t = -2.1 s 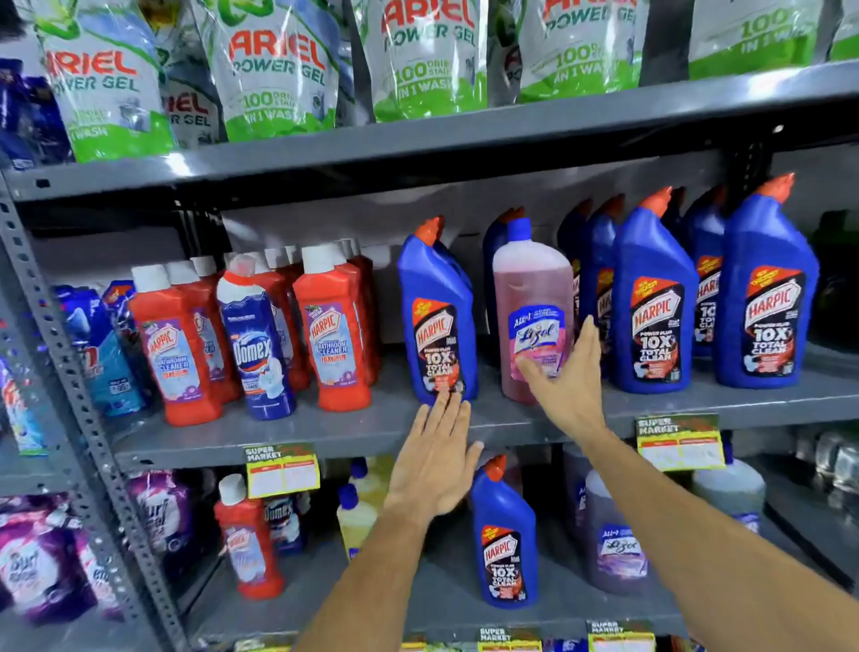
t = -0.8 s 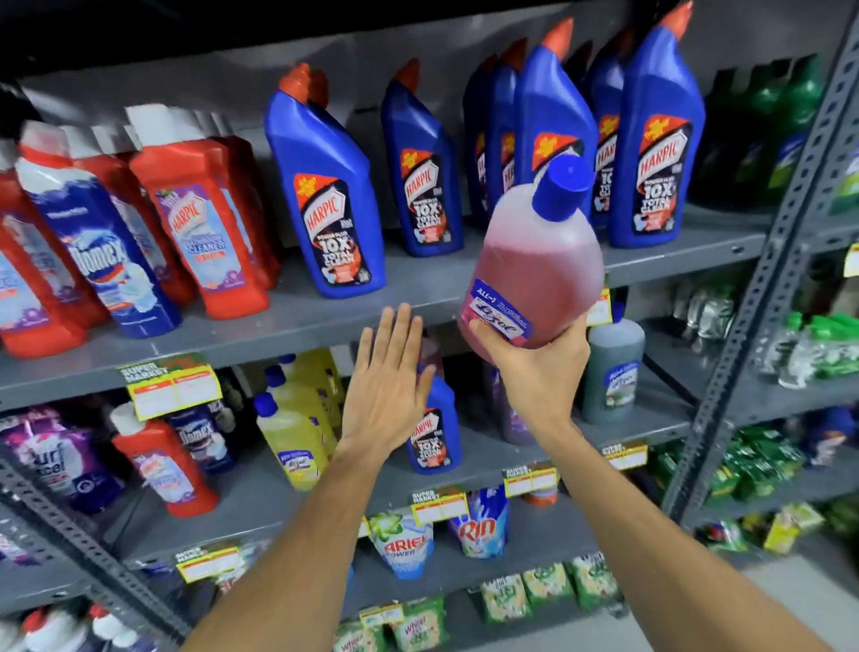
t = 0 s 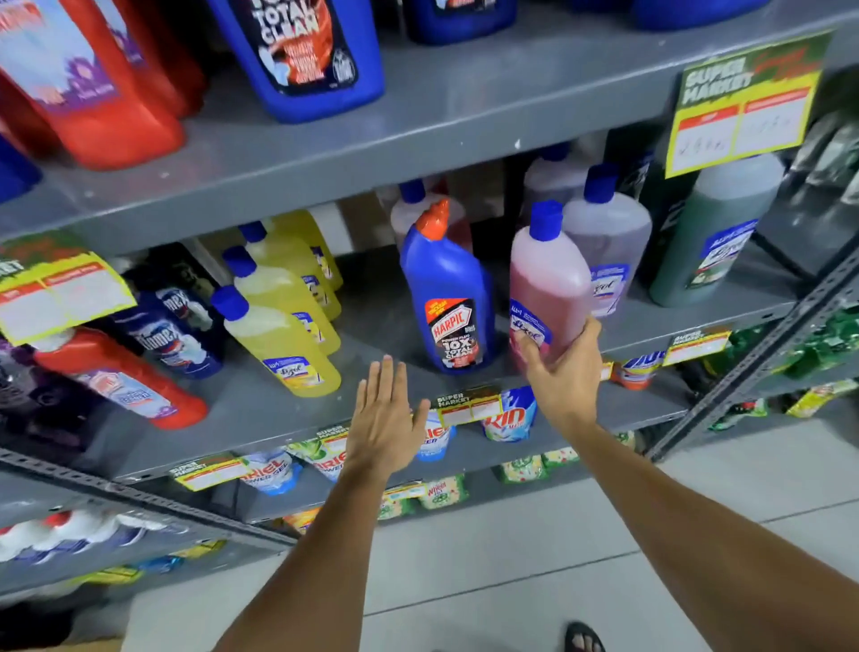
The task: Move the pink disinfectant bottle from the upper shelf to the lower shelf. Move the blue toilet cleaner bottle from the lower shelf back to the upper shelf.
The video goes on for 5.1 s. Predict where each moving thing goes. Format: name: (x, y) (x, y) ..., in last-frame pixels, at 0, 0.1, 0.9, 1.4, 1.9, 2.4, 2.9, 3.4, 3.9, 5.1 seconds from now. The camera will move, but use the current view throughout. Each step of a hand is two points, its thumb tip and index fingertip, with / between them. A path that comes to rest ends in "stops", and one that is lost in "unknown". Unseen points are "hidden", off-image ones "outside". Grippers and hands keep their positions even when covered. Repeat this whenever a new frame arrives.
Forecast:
pink Lizol disinfectant bottle: (548, 289) (536, 284) (515, 267) (517, 285) stops
blue Harpic toilet cleaner bottle: (448, 293) (448, 293) (448, 293) (448, 293) (453, 301) (471, 297) (512, 120) outside outside outside
left hand: (423, 396)/(396, 361) (419, 392)/(392, 357) (424, 384)/(399, 355) (422, 387)/(399, 357) (422, 390)/(400, 360) (423, 389)/(398, 356) (428, 312)/(389, 242) (374, 149)/(299, 31) (367, 154)/(329, 114) (367, 153)/(331, 110)
right hand: (519, 336)/(564, 317) (511, 329)/(555, 309) (508, 329)/(544, 308) (431, 316)/(466, 239) (438, 347)/(477, 291) (458, 363)/(495, 297) (474, 236)/(594, 92) outside (435, 15)/outside (494, 30)/outside

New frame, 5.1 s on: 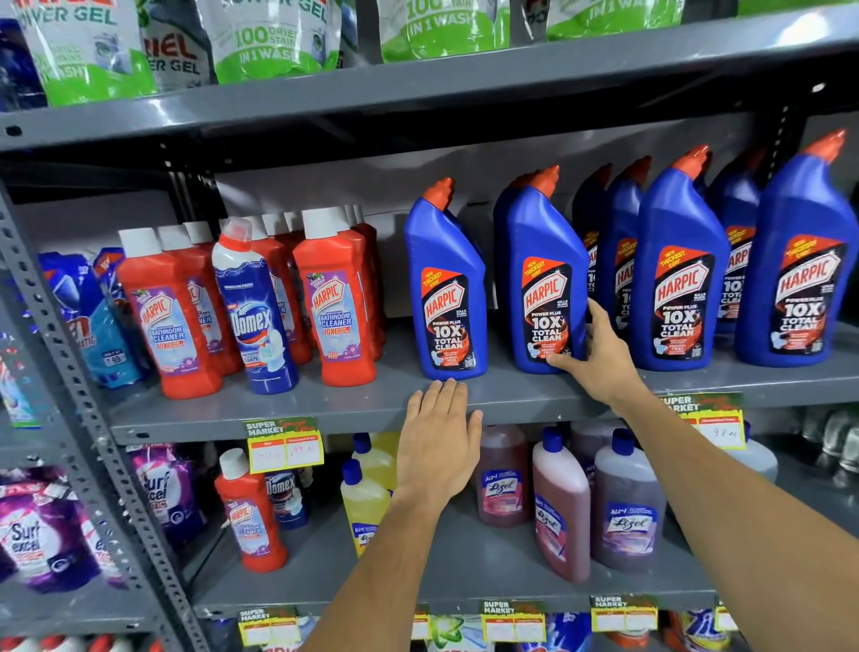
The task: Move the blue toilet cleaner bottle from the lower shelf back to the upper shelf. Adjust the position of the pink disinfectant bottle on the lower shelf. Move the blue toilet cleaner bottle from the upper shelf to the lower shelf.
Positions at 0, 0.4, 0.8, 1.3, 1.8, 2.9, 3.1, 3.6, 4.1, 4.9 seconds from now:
pink Lizol disinfectant bottle: (561, 507) (561, 507) (561, 507) (561, 507) (561, 495) (515, 498) (513, 496) (513, 495) (503, 539) (503, 539)
blue Harpic toilet cleaner bottle: (546, 278) (549, 277) (549, 278) (552, 360) stops
left hand: (476, 410)/(459, 383) (477, 410)/(458, 383) (478, 410)/(461, 382) (495, 542)/(479, 489) (477, 592)/(460, 551) (474, 590)/(457, 553) (475, 592)/(457, 553) (474, 590)/(456, 551) (426, 556)/(395, 508) (196, 425)/(172, 389)
right hand: (548, 360)/(584, 301) (551, 357)/(587, 300) (550, 357)/(591, 302) (564, 459)/(612, 425) (543, 544)/(581, 500) (510, 555)/(527, 511) (512, 551)/(525, 508) (513, 555)/(530, 511) (463, 523)/(481, 477) (236, 376)/(286, 312)

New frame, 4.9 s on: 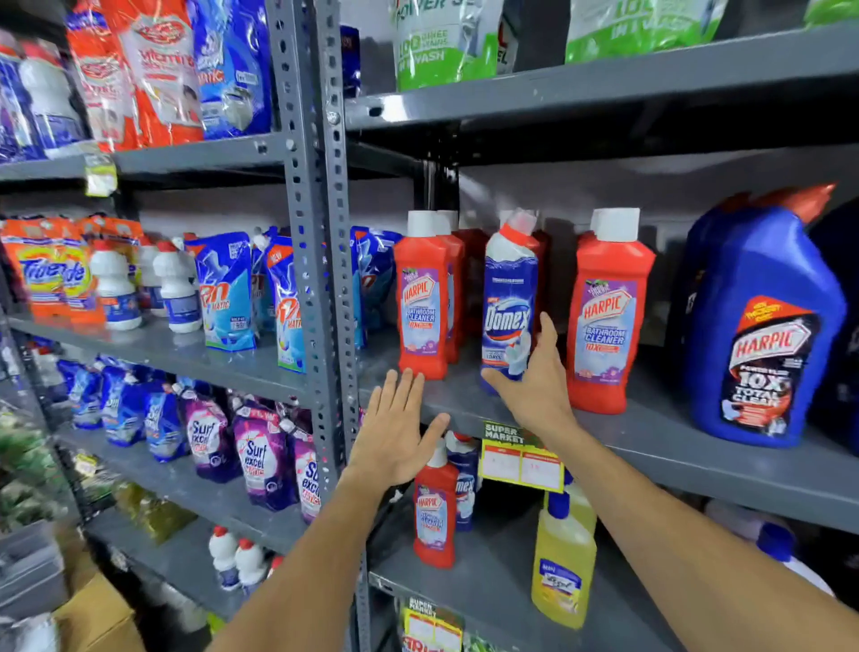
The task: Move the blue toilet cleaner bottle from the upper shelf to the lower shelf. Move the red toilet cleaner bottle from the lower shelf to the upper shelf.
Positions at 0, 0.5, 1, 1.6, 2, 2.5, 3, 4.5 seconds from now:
blue and white Domex toilet cleaner bottle: (509, 307) (511, 309) (516, 321) (467, 547) (487, 520) (499, 495) (491, 503) (491, 503)
red Harpic cleaner bottle: (434, 508) (434, 508) (434, 508) (434, 508) (434, 508) (434, 508) (436, 496) (497, 298)
left hand: (443, 414)/(416, 370) (442, 413)/(421, 377) (423, 443)/(395, 397) (420, 586)/(401, 546) (419, 589)/(402, 550) (420, 590)/(403, 552) (419, 589)/(403, 552) (433, 408)/(409, 367)
right hand: (483, 374)/(541, 318) (486, 360)/(530, 318) (469, 392)/(510, 340) (454, 609)/(476, 548) (468, 565)/(496, 530) (480, 539)/(511, 513) (423, 534)/(449, 506) (476, 362)/(508, 314)

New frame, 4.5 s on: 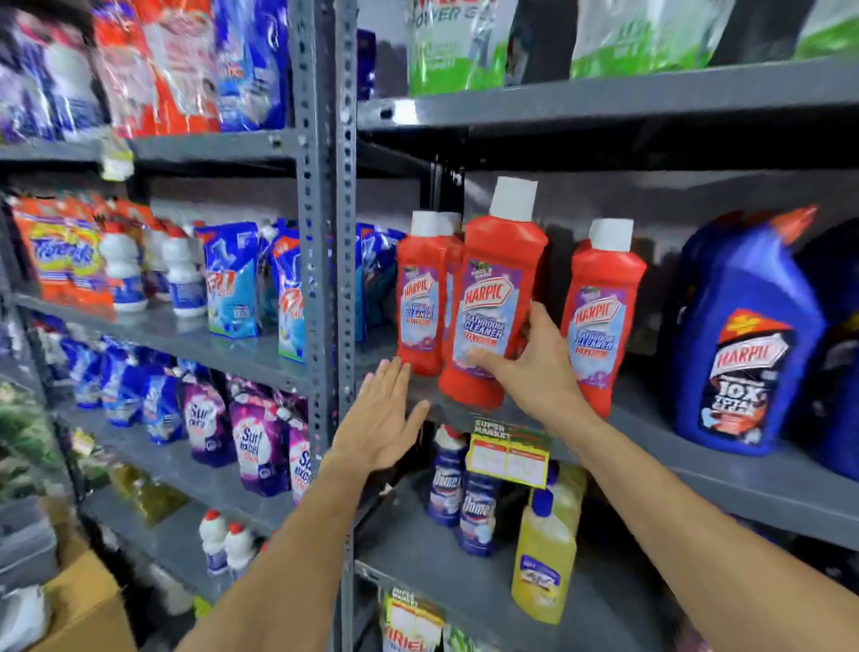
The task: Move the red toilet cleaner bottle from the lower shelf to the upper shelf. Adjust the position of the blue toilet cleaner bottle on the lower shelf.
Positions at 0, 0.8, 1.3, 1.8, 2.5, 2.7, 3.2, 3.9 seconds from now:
blue and white Domex toilet cleaner bottle: (479, 504) (479, 504) (479, 504) (479, 504) (479, 504) (479, 504) (458, 498) (429, 491)
red Harpic cleaner bottle: (491, 298) (499, 311) (500, 309) (506, 326) stops
left hand: (424, 401)/(403, 361) (427, 406)/(415, 378) (428, 405)/(415, 375) (417, 423)/(387, 376) (406, 593)/(387, 553) (401, 588)/(384, 546) stops
right hand: (467, 357)/(500, 314) (478, 391)/(515, 333) (477, 386)/(515, 334) (476, 380)/(526, 328) (451, 552)/(483, 510) (459, 545)/(503, 511) (453, 547)/(470, 522) (424, 534)/(446, 510)

